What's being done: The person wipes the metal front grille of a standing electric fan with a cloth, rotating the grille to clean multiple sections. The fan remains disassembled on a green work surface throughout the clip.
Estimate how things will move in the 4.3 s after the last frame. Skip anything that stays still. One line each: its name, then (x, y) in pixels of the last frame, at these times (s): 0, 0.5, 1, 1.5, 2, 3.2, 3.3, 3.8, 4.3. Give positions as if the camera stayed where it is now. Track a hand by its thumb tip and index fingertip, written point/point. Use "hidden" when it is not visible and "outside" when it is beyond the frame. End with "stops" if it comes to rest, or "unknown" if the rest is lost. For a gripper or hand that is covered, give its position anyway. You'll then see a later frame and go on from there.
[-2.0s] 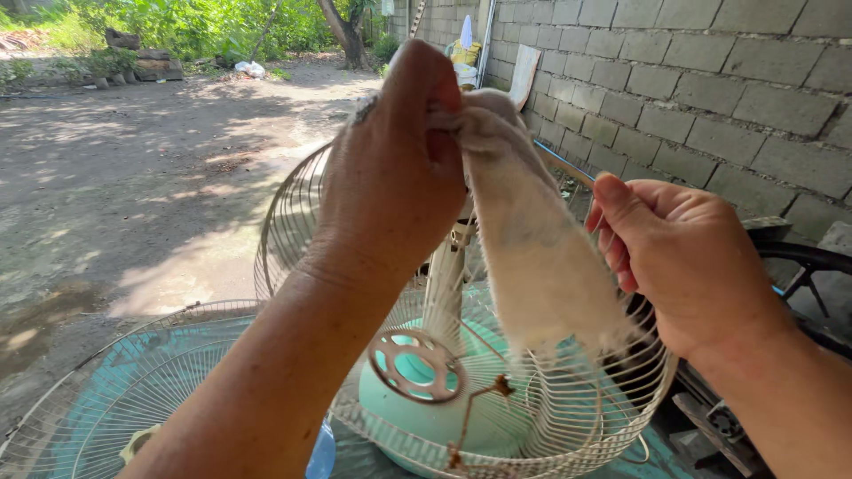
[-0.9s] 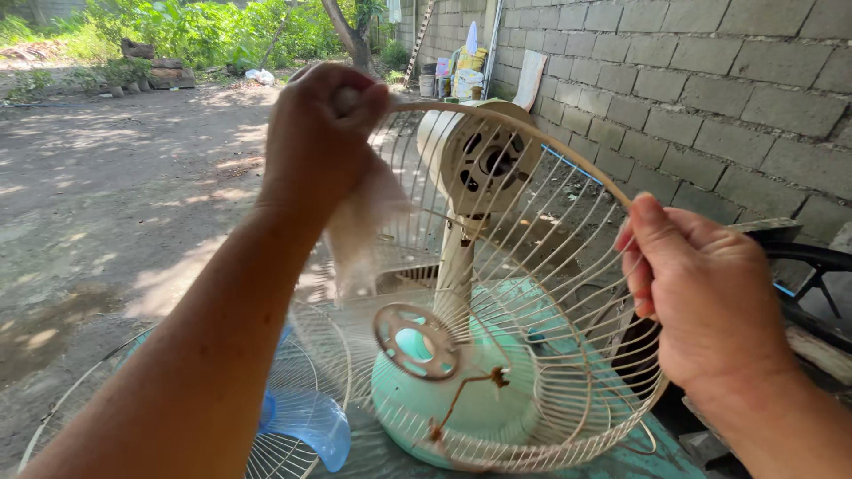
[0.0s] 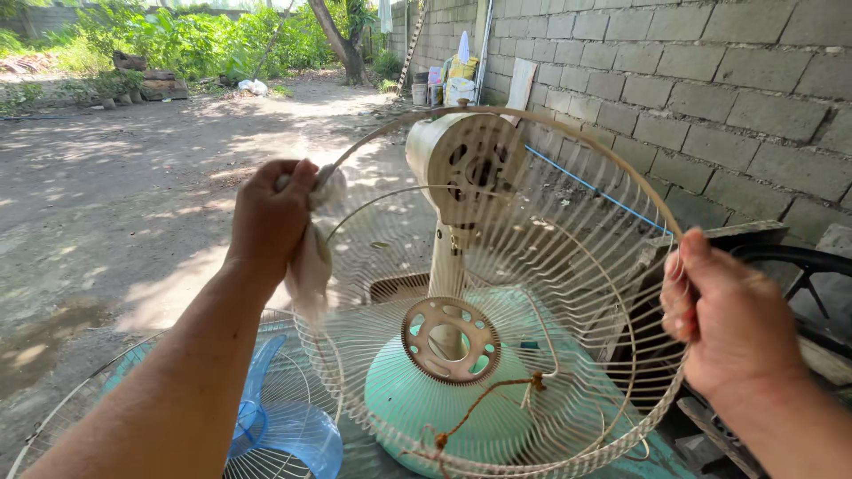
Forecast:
white wire fan grille: (482, 295) (466, 321) (491, 333) (508, 315) (497, 298) (512, 293) (511, 286) (497, 311) (475, 335)
white cleaning cloth: (313, 246) (335, 235) (397, 239) (412, 237) (498, 143) (347, 250) (331, 252) (301, 282) (346, 263)
left hand: (307, 168)/(312, 171) (366, 167)/(357, 173) (490, 171)/(467, 161) (453, 132)/(432, 138) (525, 147)/(493, 139) (319, 188)/(320, 200) (306, 197)/(316, 210) (296, 206)/(302, 205) (373, 192)/(369, 202)
right hand: (697, 234)/(679, 273) (674, 316)/(632, 340) (608, 220)/(598, 261) (630, 211)/(620, 257) (644, 204)/(634, 250) (731, 248)/(704, 286) (751, 259)/(720, 300) (688, 351)/(653, 361) (670, 245)/(633, 251)

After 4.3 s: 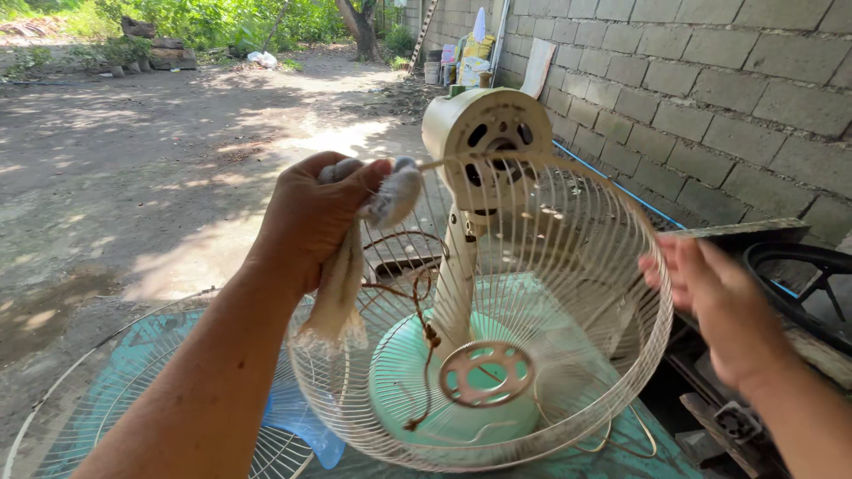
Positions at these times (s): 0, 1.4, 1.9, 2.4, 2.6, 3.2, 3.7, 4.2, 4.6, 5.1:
white wire fan grille: (482, 319) (523, 360) (516, 357) (519, 350) (506, 358) (475, 370) (339, 321) (192, 347) (208, 347) (273, 375)
white cleaning cloth: (353, 239) (432, 280) (386, 287) (324, 315) (390, 219) (516, 291) (574, 235) (433, 292) (371, 268) (344, 285)
left hand: (383, 167)/(378, 178) (478, 199)/(463, 193) (390, 223)/(372, 224) (313, 234)/(343, 249) (347, 113)/(378, 122) (447, 253)/(437, 289) (248, 165)/(280, 238) outside outside (2, 411)/(96, 389)
right hand: (690, 236)/(650, 240) (588, 205)/(602, 248) (580, 203)/(595, 243) (609, 209)/(610, 249) (586, 215)/(590, 247) (565, 227)/(550, 227) (620, 197)/(614, 171) (464, 279)/(466, 267) (381, 283)/(389, 256) (341, 298)/(336, 269)

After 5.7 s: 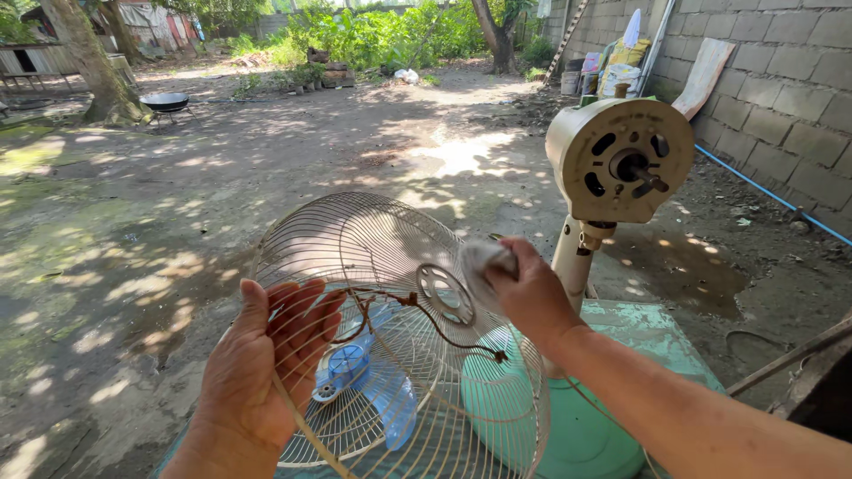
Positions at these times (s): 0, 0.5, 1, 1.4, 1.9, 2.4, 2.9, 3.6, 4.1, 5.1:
white wire fan grille: (402, 333) (414, 331) (393, 315) (379, 305) (369, 312) (398, 302) (334, 264) (385, 263) (383, 320) (375, 305)
white cleaning cloth: (485, 266) (464, 267) (442, 265) (401, 266) (413, 292) (426, 221) (493, 247) (547, 361) (545, 340) (389, 353)
left hand: (241, 287)/(292, 293) (259, 274)/(315, 282) (232, 270)/(296, 283) (223, 249)/(291, 264) (228, 248)/(288, 253) (256, 235)/(316, 248) (154, 176)/(222, 218) (164, 169)/(188, 220) (208, 158)/(194, 189) (258, 269)/(237, 212)
right hand: (480, 272)/(484, 249) (458, 283)/(461, 258) (442, 290)/(434, 260) (409, 291)/(396, 269) (419, 322)/(415, 296) (429, 259)/(422, 230) (491, 249)/(490, 231) (578, 304)/(538, 309) (556, 351)/(535, 323) (418, 392)/(374, 364)

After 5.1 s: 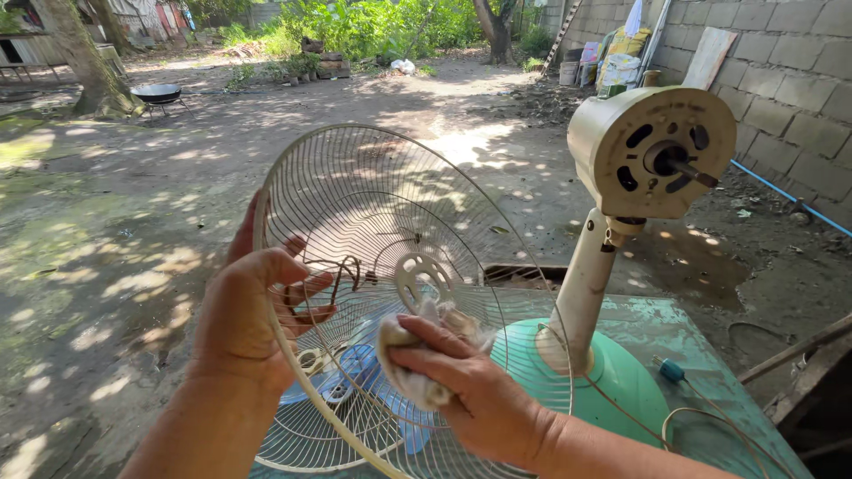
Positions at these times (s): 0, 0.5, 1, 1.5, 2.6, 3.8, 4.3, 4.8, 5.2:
white wire fan grille: (413, 303) (419, 275) (435, 294) (428, 292) (418, 280) (393, 268) (377, 282) (389, 302) (378, 274)
white cleaning cloth: (423, 353) (450, 284) (506, 286) (490, 292) (515, 331) (430, 409) (579, 358) (551, 382) (491, 416)
left hand: (295, 266)/(268, 206) (312, 287)/(274, 200) (315, 304)/(303, 220) (319, 316)/(309, 215) (298, 308)/(286, 203) (305, 288)/(252, 201) (259, 291)/(220, 179) (207, 252)/(237, 237) (387, 348)/(301, 329)
right hand: (453, 393)/(409, 365) (448, 306)/(432, 282) (492, 267)/(497, 260) (493, 245)/(478, 255) (519, 320)/(502, 283) (439, 439)/(423, 421) (582, 321)/(574, 316) (543, 342)/(539, 341) (508, 346)/(500, 359)

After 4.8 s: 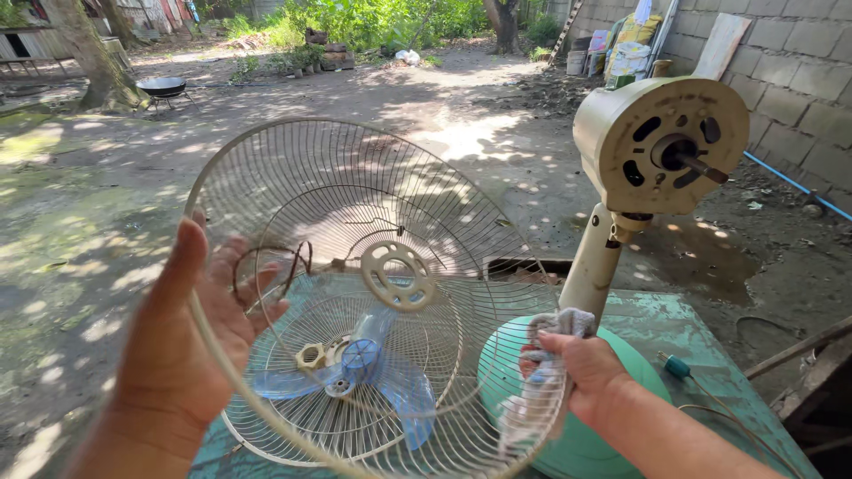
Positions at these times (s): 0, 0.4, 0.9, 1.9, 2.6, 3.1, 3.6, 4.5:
white wire fan grille: (379, 293) (368, 264) (390, 278) (383, 303) (380, 293) (394, 298) (380, 287) (385, 290)
white cleaning cloth: (546, 373) (484, 407) (556, 342) (570, 334) (524, 397) (575, 378) (563, 369) (557, 406)
left hand: (185, 241)/(221, 227) (376, 339)/(289, 320) (340, 334)/(278, 314) (237, 287)/(246, 271) (329, 339)/(252, 343) (292, 331)/(248, 317) (265, 316)/(230, 282) (334, 353)/(254, 321)
right hand: (538, 332)/(533, 331) (502, 337)/(494, 350) (553, 294)/(548, 297) (552, 297)/(548, 297) (527, 337)/(535, 318) (560, 331)/(576, 305) (554, 302)/(550, 301) (538, 341)/(537, 345)

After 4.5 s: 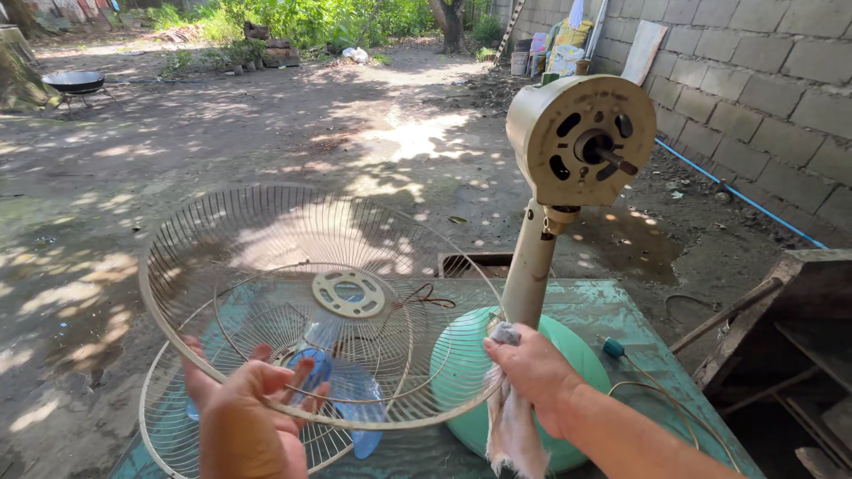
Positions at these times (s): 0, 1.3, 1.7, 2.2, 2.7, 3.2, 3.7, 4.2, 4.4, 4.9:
white wire fan grille: (330, 303) (299, 308) (319, 298) (342, 305) (346, 295) (356, 306) (378, 328) (368, 326) (379, 332) (394, 319)
white cleaning cloth: (510, 406) (470, 393) (497, 391) (488, 418) (526, 356) (532, 371) (528, 398) (533, 321) (546, 321) (561, 323)
left hand: (274, 375)/(184, 347) (153, 349)/(123, 298) outside/(67, 278) (248, 351)/(148, 303) (223, 350)/(131, 265) (219, 323)/(157, 241) (258, 305)/(208, 253) (251, 317)/(198, 256) (262, 316)/(210, 244) (283, 299)/(243, 244)
right hand: (489, 343)/(489, 346) (486, 327)/(500, 298) (494, 323)/(491, 319) (482, 354)/(481, 364) (505, 309)/(517, 286) (513, 331)/(508, 315) (515, 352)/(508, 334) (511, 268)/(555, 252) (512, 266)/(534, 251) (534, 264)/(556, 252)

